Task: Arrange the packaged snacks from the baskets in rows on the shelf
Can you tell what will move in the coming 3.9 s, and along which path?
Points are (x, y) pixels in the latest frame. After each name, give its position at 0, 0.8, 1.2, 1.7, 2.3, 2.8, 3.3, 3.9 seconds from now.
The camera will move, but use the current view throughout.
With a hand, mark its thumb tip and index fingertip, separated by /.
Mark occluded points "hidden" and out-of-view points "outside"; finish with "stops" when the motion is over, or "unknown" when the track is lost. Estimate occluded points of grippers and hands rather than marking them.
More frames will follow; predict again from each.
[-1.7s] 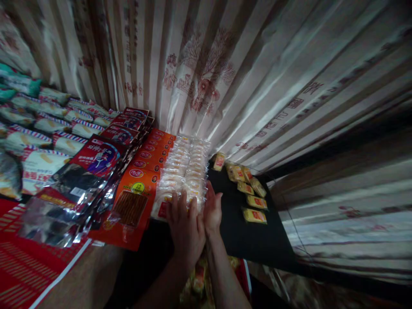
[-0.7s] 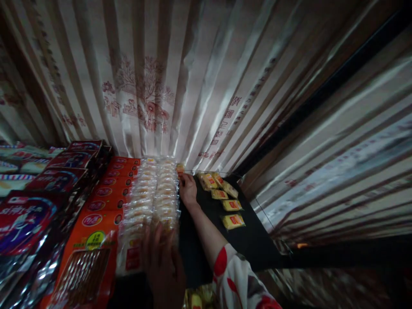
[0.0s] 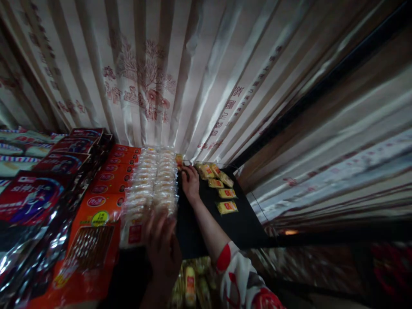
small yellow snack packet with red label: hidden hidden hidden hidden outside (206, 273) (212, 251) (208, 234)
left hand: (170, 233)/(175, 223) (175, 298)/(178, 275) (177, 302)/(181, 278) outside/(188, 290) outside/(200, 299) (200, 272)/(192, 246) (223, 258)/(207, 234) (210, 230)/(197, 213)
right hand: (185, 173)/(183, 169) (188, 289)/(180, 270) (191, 288)/(182, 275) outside/(184, 290) outside/(198, 307) (220, 293)/(206, 275) (219, 267)/(217, 255) (214, 242)/(209, 229)

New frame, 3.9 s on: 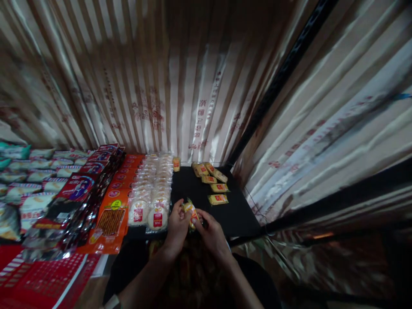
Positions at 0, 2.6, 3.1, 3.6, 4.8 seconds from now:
small yellow snack packet with red label: (191, 214) (177, 166) stops
right hand: (194, 218)/(193, 211) (178, 172)/(180, 170) unknown

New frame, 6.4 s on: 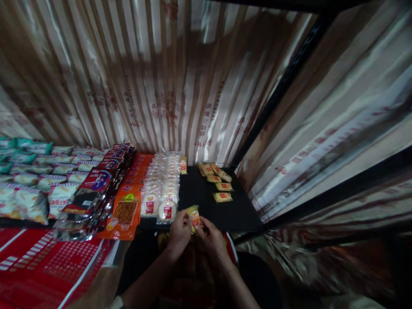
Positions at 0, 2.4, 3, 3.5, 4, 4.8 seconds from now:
small yellow snack packet with red label: (194, 219) (184, 170) stops
small yellow snack packet with red label: hidden hidden hidden hidden (189, 256) (194, 247)
left hand: (190, 217)/(191, 214) (202, 170)/(199, 169) (200, 203)/(198, 198) (191, 261)/(194, 254) unknown
right hand: (197, 225)/(196, 218) (188, 179)/(186, 175) (196, 205)/(191, 198) (198, 254)/(193, 248) (192, 260)/(193, 250) (202, 244)/(202, 228)

